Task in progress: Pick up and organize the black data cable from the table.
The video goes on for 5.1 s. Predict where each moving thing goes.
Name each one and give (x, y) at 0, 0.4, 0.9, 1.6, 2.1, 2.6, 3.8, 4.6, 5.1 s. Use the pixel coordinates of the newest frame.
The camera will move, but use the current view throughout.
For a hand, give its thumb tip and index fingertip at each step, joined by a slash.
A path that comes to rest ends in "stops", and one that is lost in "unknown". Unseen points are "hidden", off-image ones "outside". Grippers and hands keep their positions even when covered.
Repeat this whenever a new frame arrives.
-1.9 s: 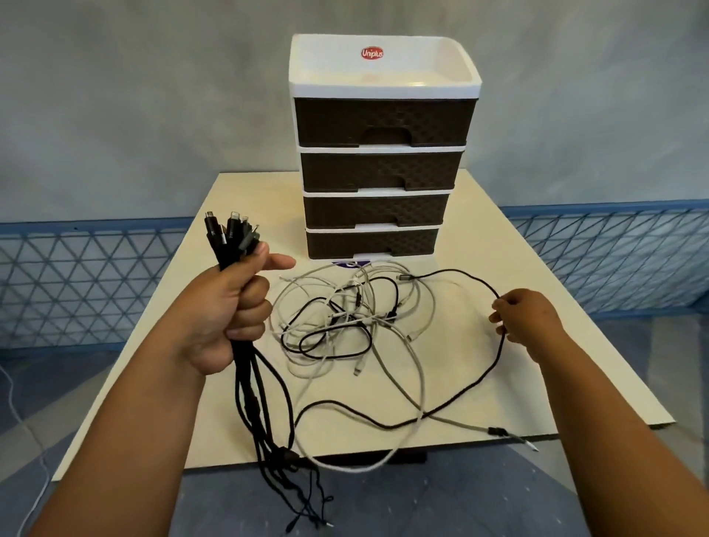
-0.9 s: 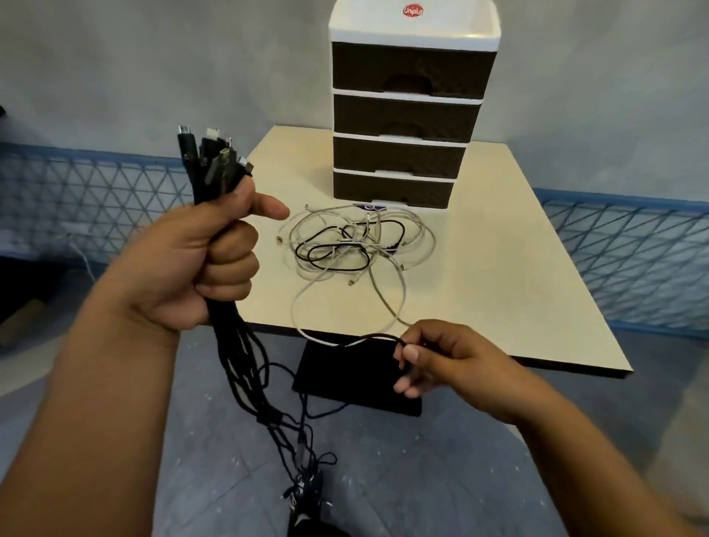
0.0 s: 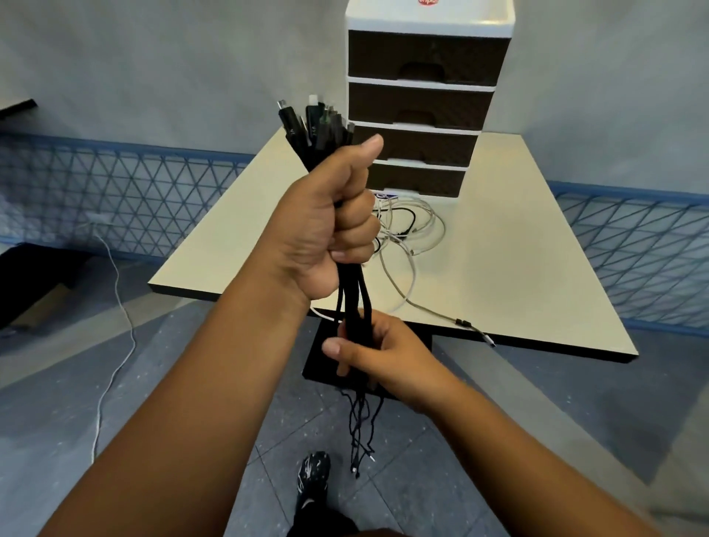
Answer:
bundle of black cables: (352, 288) (323, 274) (279, 229) (280, 190) (281, 191) (300, 197) (330, 175) (332, 178) (337, 172)
black data cable: (399, 227) (399, 227) (399, 227) (399, 227) (399, 227) (343, 171) (383, 69) (357, 48) (329, 58)
white data cable: (411, 282) (411, 282) (383, 277) (480, 227) (453, 178) (453, 178) hidden hidden hidden
tangle of white cables: (403, 224) (403, 224) (403, 224) (403, 224) (403, 224) (403, 224) (394, 173) (372, 175) (367, 175)
left hand: (373, 147)/(326, 200) (271, 95)/(267, 176) (274, 132)/(246, 156) (293, 122)/(268, 138) (296, 124)/(271, 138) (319, 123)/(297, 143) (338, 88)/(321, 109) (336, 98)/(335, 104) (336, 78)/(342, 106)
right hand: (325, 348)/(341, 349) (314, 348)/(328, 351) (338, 321)/(340, 308) (485, 235)/(486, 242) (384, 211)/(380, 208) (417, 147)/(416, 149) outside (400, 78)/(394, 62) (343, 121)/(342, 105)

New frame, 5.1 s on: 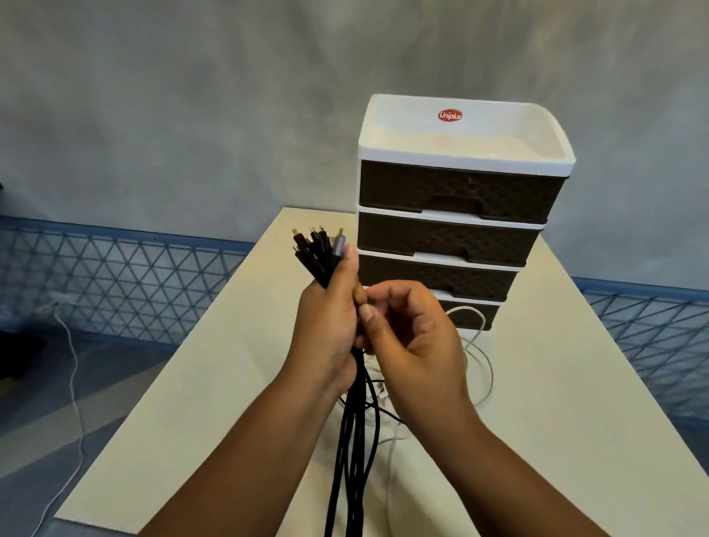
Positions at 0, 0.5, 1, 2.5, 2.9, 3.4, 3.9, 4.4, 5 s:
bundle of black cables: (354, 393) (330, 377) (331, 369) (332, 367) (349, 402) (349, 399) (329, 400) (323, 405) (324, 420)
black data cable: (379, 407) (401, 367) (394, 374) (407, 230) (505, 237) (536, 306) (582, 247) (587, 255) (469, 413)
tangle of white cables: (404, 382) (404, 382) (404, 382) (416, 336) (430, 362) (413, 360) (416, 352) (412, 365) (405, 374)
left hand: (351, 245)/(361, 287) (256, 200)/(281, 243) (281, 197)/(275, 242) (319, 195)/(350, 204) (398, 268)/(391, 288) (356, 268)/(354, 280) (320, 271)/(329, 282) (311, 280)/(321, 294) (320, 282)/(328, 299)
right hand: (363, 312)/(362, 294) (432, 333)/(438, 338) (410, 367)/(407, 365) (423, 233)/(426, 245) (396, 244)/(406, 251) (427, 253)/(433, 265) (558, 200)/(550, 208) (594, 227)/(585, 223) (451, 380)/(457, 373)

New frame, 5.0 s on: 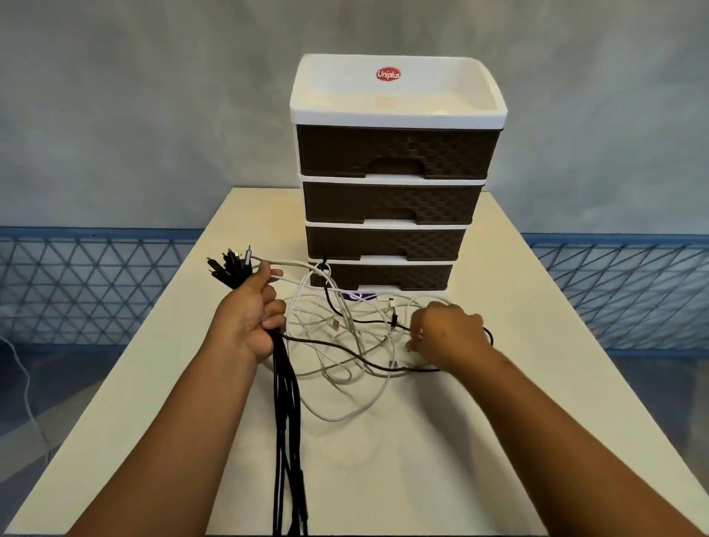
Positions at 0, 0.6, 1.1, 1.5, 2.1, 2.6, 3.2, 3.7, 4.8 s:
bundle of black cables: (286, 393) (285, 391) (287, 390) (278, 388) (226, 435) outside outside outside (247, 380)
black data cable: (427, 368) (431, 375) (467, 420) (474, 445) outside outside hidden hidden hidden
tangle of white cables: (352, 335) (347, 333) (358, 332) (349, 336) (325, 355) (337, 365) stops
left hand: (268, 258)/(278, 274) (270, 260)/(279, 274) (261, 265)/(273, 278) (264, 262)/(276, 277) (257, 312)/(249, 330) (297, 393)/(261, 454) (420, 488)/outside (190, 333)/(180, 483) (121, 181)/(106, 246)
right hand: (410, 339)/(415, 332) (393, 320)/(387, 324) (487, 261)/(479, 258) (542, 259)/(534, 255) (532, 280)/(522, 281) (501, 429)/(494, 429) outside outside (272, 511)/(310, 517)

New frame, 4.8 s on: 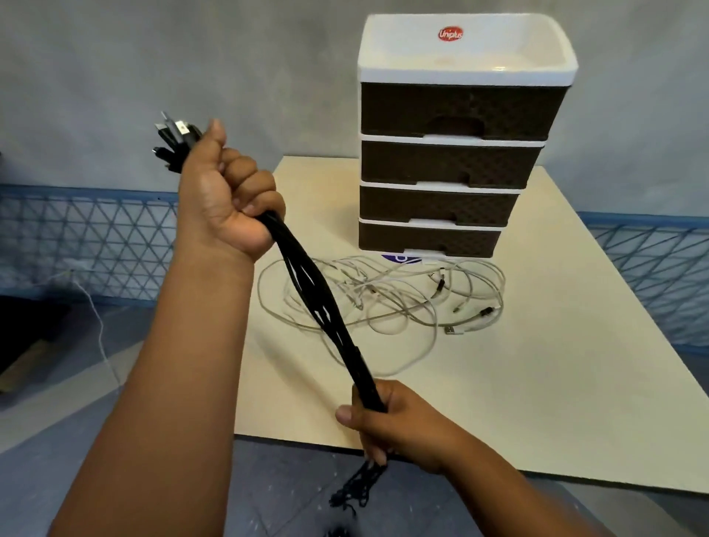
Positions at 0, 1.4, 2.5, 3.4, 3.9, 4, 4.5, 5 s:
bundle of black cables: (321, 301) (475, 477) (530, 139) (563, 177) (474, 285) (473, 281) (539, 332) (480, 311)
left hand: (227, 123)/(217, 177) (512, 425)/(490, 461) unknown
right hand: (336, 413)/(368, 423) (513, 414)/(541, 466) (469, 528)/(477, 515) (447, 427)/(446, 428) outside outside/(516, 498) (456, 487)/(457, 525) outside/(422, 504)

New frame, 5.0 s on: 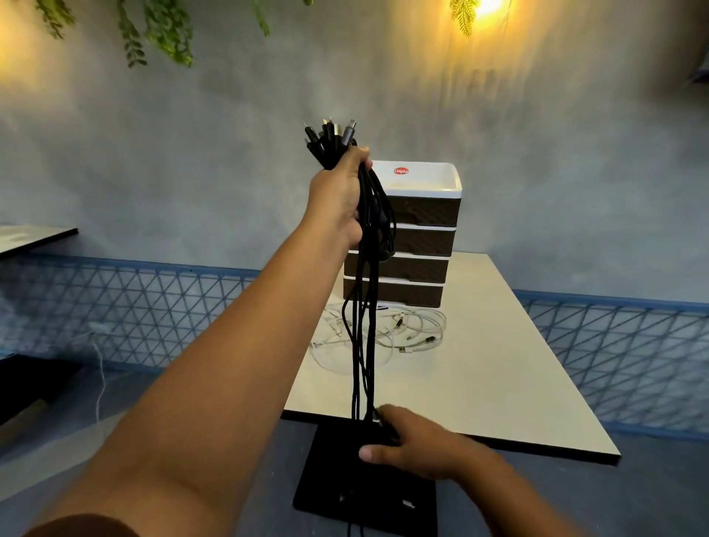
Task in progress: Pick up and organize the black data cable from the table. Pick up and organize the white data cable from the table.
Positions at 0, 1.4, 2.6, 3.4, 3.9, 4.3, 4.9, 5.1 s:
bundle of black cables: (369, 266) (389, 291) (385, 340) (319, 333) (287, 327) (280, 321) (284, 310) (282, 300)
white data cable: hidden hidden hidden hidden (366, 346) (343, 234) (312, 336) (308, 329)
tangle of white cables: (382, 330) (382, 330) (382, 330) (382, 330) (382, 330) (311, 258) (338, 283) (338, 283)
left hand: (368, 155)/(370, 170) (417, 197)/(415, 219) (406, 219)/(379, 244) (315, 262)/(294, 275) (285, 261)/(269, 279) (293, 258)/(304, 272) (312, 270)/(312, 276) (317, 267)/(315, 277)
right hand: (355, 449)/(364, 421) (360, 321)/(363, 316) (400, 474)/(403, 434) (350, 398)/(336, 375) (320, 372)/(331, 372) (354, 243)/(347, 245) (335, 282)/(324, 296) (329, 262)/(320, 273)

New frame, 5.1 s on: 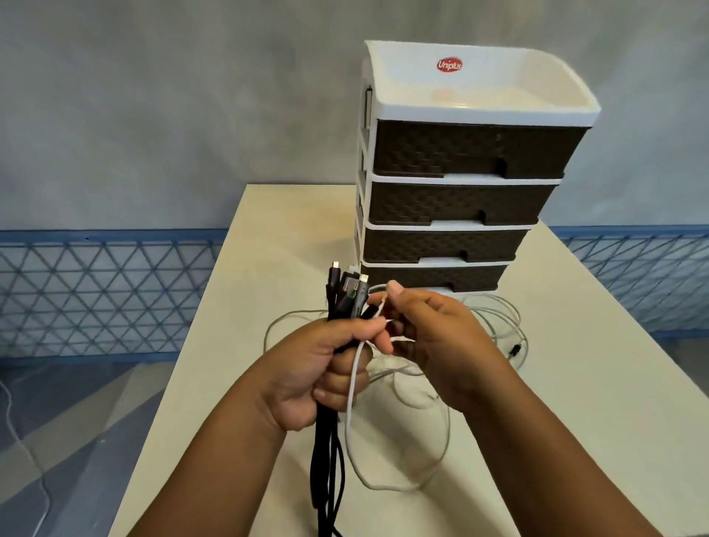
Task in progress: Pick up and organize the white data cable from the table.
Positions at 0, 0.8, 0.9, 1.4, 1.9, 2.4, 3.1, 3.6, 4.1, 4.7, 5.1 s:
bundle of black cables: (326, 421) (352, 411) (365, 415) (390, 429) (362, 424) (331, 435) (334, 462) (334, 450) (364, 516) outside outside
white data cable: (404, 487) (458, 485) (440, 478) (435, 509) (405, 511) (436, 532) (397, 411) (361, 426) (342, 448) outside outside
tangle of white cables: (427, 343) (407, 361) (459, 371) stops
left hand: (384, 321)/(386, 346) (361, 278)/(363, 316) (363, 271)/(373, 319) (406, 292)/(397, 321) (318, 270)/(322, 306) (293, 259)/(295, 293) (380, 314)/(383, 332) (367, 279)/(362, 287) (413, 336)/(392, 326) outside outside
right hand: (388, 287)/(368, 307) (439, 288)/(409, 301) (423, 315)/(396, 315) (393, 334)/(400, 336) (405, 512)/(400, 534) (426, 404)/(433, 412) (450, 370)/(414, 396) (402, 316)/(392, 327) (510, 286)/(483, 287) outside outside

